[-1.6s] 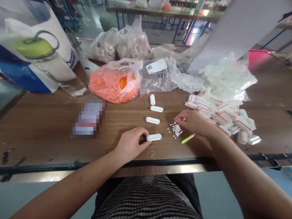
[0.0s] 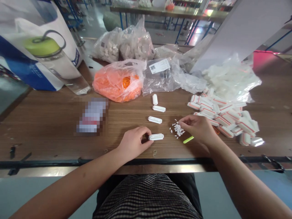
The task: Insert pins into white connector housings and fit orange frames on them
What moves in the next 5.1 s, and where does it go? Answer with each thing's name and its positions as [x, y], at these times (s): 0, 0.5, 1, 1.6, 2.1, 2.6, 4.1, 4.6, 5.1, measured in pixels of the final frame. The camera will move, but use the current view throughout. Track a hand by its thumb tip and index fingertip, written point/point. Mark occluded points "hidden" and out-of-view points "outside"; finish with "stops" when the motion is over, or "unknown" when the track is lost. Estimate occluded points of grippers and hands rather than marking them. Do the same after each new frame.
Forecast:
right hand: [181, 123]/[180, 124] [185, 121]/[183, 124] [184, 120]/[182, 122] [181, 119]/[180, 121] [159, 135]/[159, 140] [161, 138]/[157, 139] [177, 119]/[177, 120] [172, 127]/[172, 131] [160, 138]/[161, 142]

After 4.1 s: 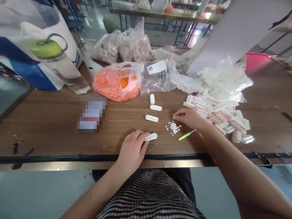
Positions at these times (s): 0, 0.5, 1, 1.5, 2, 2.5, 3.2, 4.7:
right hand: [173, 118]/[173, 119] [167, 125]/[167, 128] [155, 135]/[156, 139] [155, 139]/[156, 139] [157, 138]/[154, 138] [182, 124]/[179, 125] [184, 125]/[183, 128] [158, 135]/[156, 137]

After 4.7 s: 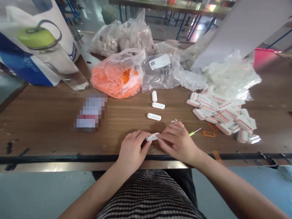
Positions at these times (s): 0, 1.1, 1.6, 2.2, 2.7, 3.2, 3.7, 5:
right hand: [162, 135]/[159, 137] [182, 115]/[179, 117] [181, 115]/[179, 117] [175, 117]/[174, 119] [158, 134]/[158, 138] [160, 138]/[153, 138] [159, 134]/[158, 139] [185, 123]/[184, 127]

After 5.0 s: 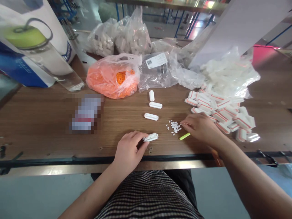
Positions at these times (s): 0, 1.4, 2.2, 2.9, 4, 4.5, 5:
right hand: [182, 123]/[181, 127] [156, 134]/[158, 140] [155, 134]/[156, 140] [172, 129]/[169, 131] [187, 125]/[187, 129] [186, 124]/[184, 125] [185, 123]/[187, 127]

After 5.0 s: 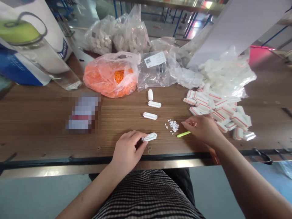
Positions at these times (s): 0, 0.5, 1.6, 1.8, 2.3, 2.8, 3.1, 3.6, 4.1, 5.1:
small white pin: [182, 123] [182, 124] [157, 135] hidden hidden hidden hidden hidden hidden hidden
right hand: [184, 122]/[186, 127] [184, 125]/[184, 129] [160, 133]/[161, 137] [156, 133]/[157, 138] [155, 133]/[156, 139] [155, 137]/[154, 139] [177, 120]/[175, 122] [181, 119]/[179, 121] [181, 119]/[181, 122] [155, 134]/[155, 139]

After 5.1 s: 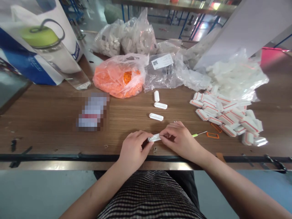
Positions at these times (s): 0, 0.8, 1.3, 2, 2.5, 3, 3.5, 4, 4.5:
right hand: [161, 134]/[161, 139] [177, 121]/[176, 125] [165, 133]/[166, 137] [162, 135]/[163, 140] [161, 140]/[161, 142] [195, 129]/[195, 132] [195, 137]/[195, 140] [191, 130]/[190, 133] [188, 128]/[190, 133]

